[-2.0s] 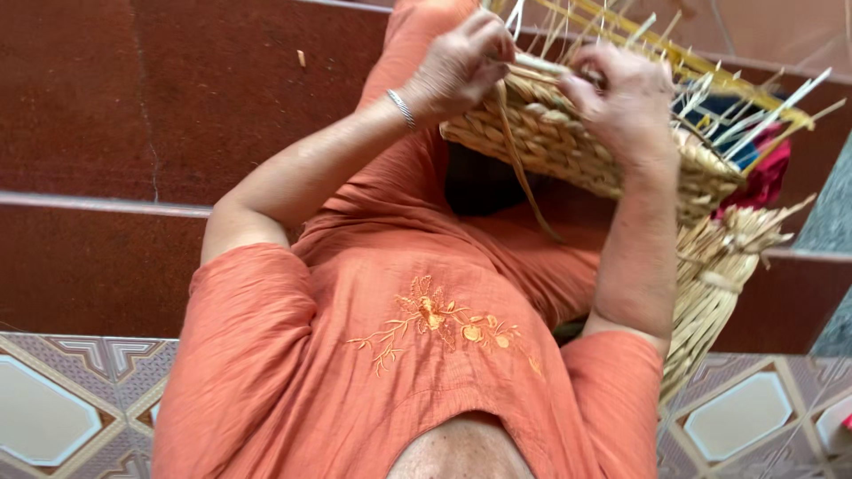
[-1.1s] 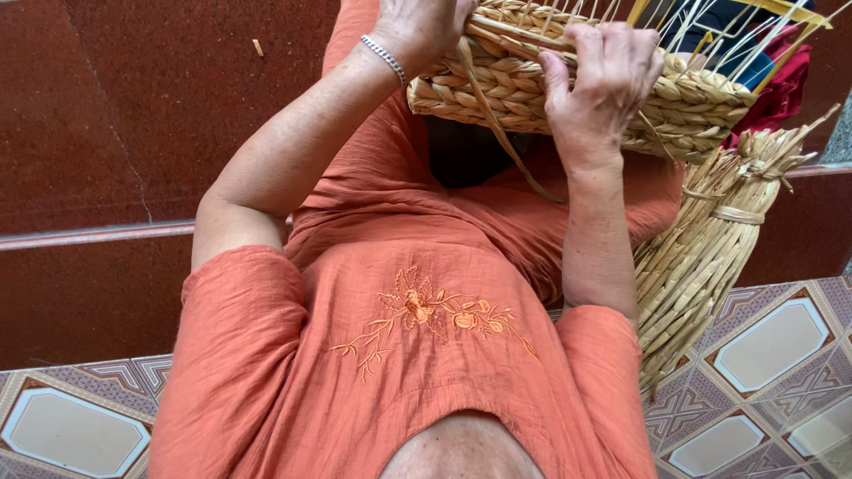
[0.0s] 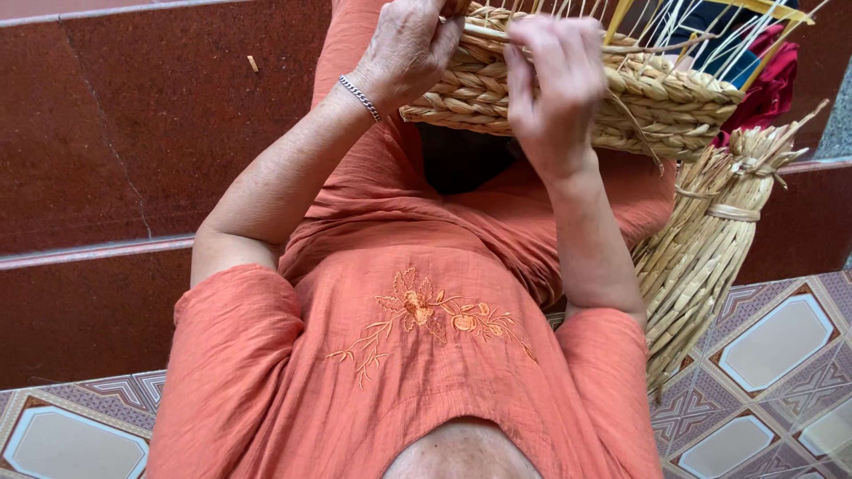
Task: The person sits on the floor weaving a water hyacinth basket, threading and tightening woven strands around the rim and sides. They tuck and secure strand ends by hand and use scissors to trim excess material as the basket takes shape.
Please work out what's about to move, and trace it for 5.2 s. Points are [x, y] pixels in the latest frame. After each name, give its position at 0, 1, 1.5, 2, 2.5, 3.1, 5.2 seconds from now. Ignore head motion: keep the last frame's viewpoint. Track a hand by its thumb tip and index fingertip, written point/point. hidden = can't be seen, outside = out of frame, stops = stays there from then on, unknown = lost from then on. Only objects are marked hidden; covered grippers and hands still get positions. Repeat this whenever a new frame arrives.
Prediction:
woven basket with yellow frame: [579, 80] [578, 83] [578, 100] [520, 112] [516, 107] [549, 85] [550, 64]
long dried water hyacinth strand: hidden hidden hidden hidden [648, 255] [664, 146] [414, 17]
left hand: [457, 18]/[457, 5] [459, 51]/[474, 43] [463, 25]/[463, 31] [426, 33]/[435, 17] [419, 28]/[425, 14] [421, 11]/[423, 6] outside
right hand: [509, 37]/[512, 32] [515, 33]/[533, 24] [518, 75]/[535, 88] unknown

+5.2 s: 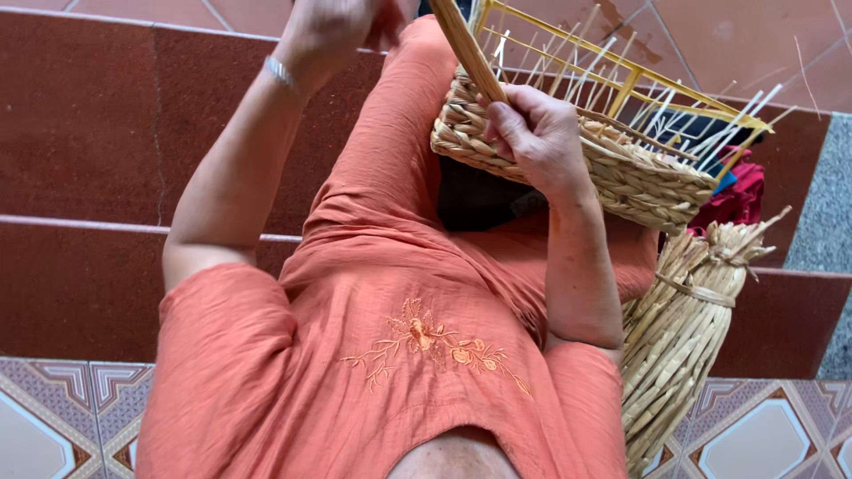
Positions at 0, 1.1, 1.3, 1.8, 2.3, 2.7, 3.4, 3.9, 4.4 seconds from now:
long dried water hyacinth strand: [495, 96] [538, 131] [525, 132] [523, 146] [508, 161] [512, 158] [577, 142] [541, 156] [521, 157]
left hand: [411, 8]/outside [454, 122]/[445, 118] [456, 138]/[452, 138] [470, 142]/[460, 137] [490, 179]/[507, 133] [507, 173]/[513, 137] [463, 123]/[472, 107] [483, 147]/[499, 94] [480, 98]/[470, 103]
right hand: [493, 104]/[479, 98] [546, 123]/[539, 121] [533, 128]/[528, 113] [532, 146]/[532, 142] [515, 147]/[521, 140] [511, 151]/[522, 138] [600, 145]/[595, 140] [525, 158]/[534, 144] [510, 147]/[506, 153]

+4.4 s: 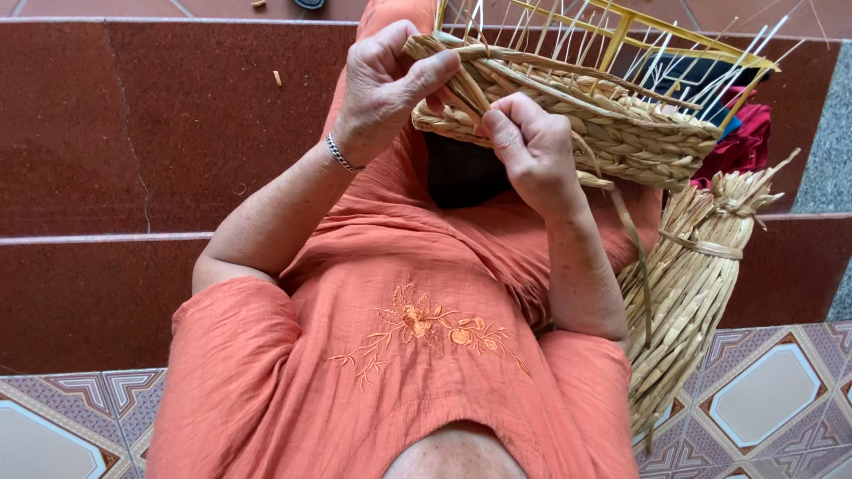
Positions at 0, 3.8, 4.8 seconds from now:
woven basket with yellow frame: [578, 96] [578, 96] [596, 99]
long dried water hyacinth strand: [499, 122] [612, 182] [662, 79]
left hand: [448, 62]/[439, 68] [412, 103]/[443, 111] [473, 71]/[471, 65]
right hand: [487, 113]/[484, 120] [727, 205]/[745, 192] [527, 54]/[540, 57]

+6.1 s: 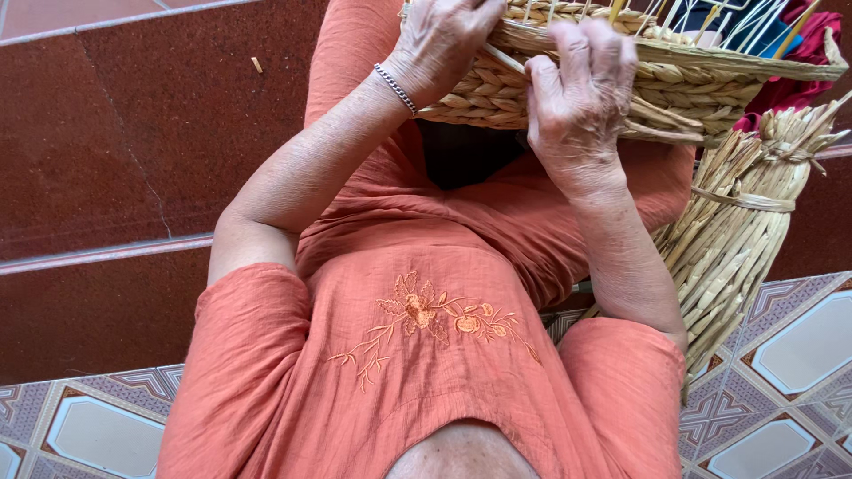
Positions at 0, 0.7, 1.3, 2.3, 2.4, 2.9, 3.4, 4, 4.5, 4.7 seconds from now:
woven basket with yellow frame: [586, 77] [589, 64] [590, 65] [583, 74] [585, 74] [577, 73] [584, 72] [592, 54] [588, 35] [586, 23]
long dried water hyacinth strand: [692, 60] [698, 60] [690, 77] [679, 94] [681, 91] [690, 92] [677, 8] outside outside outside
left hand: [477, 22]/[496, 3] [481, 7]/outside [503, 17]/[501, 4] [498, 12]/[494, 2] [499, 7]/outside [490, 21]/[509, 3] [512, 22]/[509, 10] outside [517, 20]/[515, 1] [510, 10]/[506, 6]
right hand: [547, 86]/[544, 70] outside [501, 43]/[501, 39] [540, 59]/[560, 59] [542, 62]/[563, 57] [565, 92]/[579, 92] [580, 6]/[582, 9] [533, 15]/[531, 12] [529, 16]/outside outside

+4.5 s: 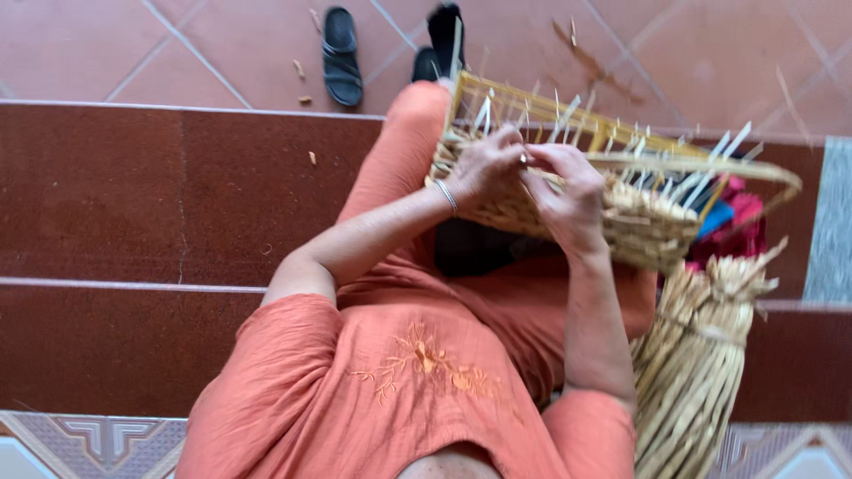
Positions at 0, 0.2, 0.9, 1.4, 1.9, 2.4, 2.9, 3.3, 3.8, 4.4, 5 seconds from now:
woven basket with yellow frame: [572, 186] [571, 179] [571, 164] [571, 166] [577, 170] [573, 193] [569, 202] stops
long dried water hyacinth strand: [666, 162] [665, 152] [616, 191] [619, 186] [638, 216] [644, 242] [674, 267] [673, 260] [674, 256] [662, 267] [653, 269]
left hand: [523, 169]/[523, 157] [518, 162]/[516, 159] [525, 133]/[526, 117] [521, 127]/[524, 109] [526, 125]/[533, 96] [525, 149]/[523, 137] [537, 180]/[534, 170] [527, 165]/[531, 158] [532, 155]/[529, 133] [539, 184]/[552, 173] [528, 184]/[535, 180]
right hand: [533, 166]/[535, 149] [539, 151]/[549, 142] [564, 174]/[583, 178] [692, 195]/[706, 209] [544, 182]/[556, 153] [561, 219]/[567, 204] [602, 177]/[599, 179] [565, 159]/[560, 154] [551, 155]/[551, 148] [552, 184]/[550, 182] [566, 184]/[580, 185]

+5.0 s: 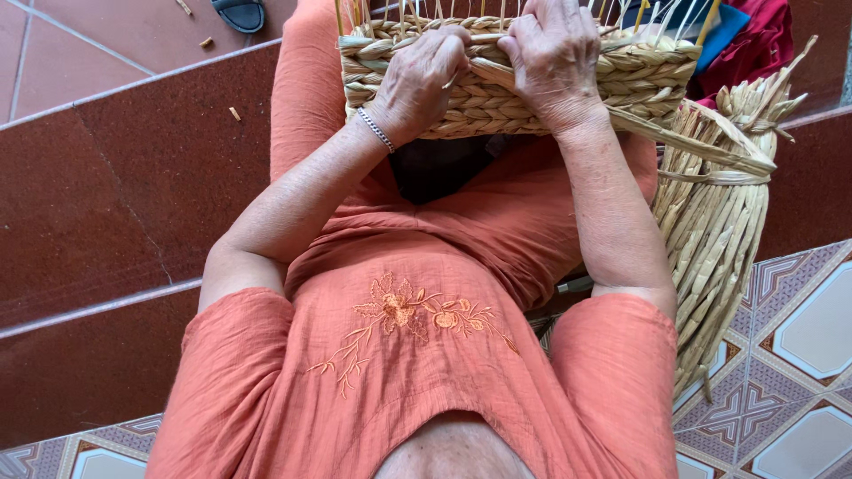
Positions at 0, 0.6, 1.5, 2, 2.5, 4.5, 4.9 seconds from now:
long dried water hyacinth strand: [632, 124] [632, 123] [486, 7] [520, 12] hidden [685, 103] [670, 97]
left hand: [458, 62]/[461, 55] [470, 32]/[458, 20] [480, 33]/[474, 15] [488, 44]/[494, 29] [494, 47]/[492, 39] [511, 76]/[510, 65] [506, 25]/[495, 16]
right hand: [507, 45]/[523, 41] [516, 63]/[537, 58] [513, 11]/[511, 2] [493, 63]/[493, 59] [515, 40]/[534, 24] [562, 63]/[570, 65] outside

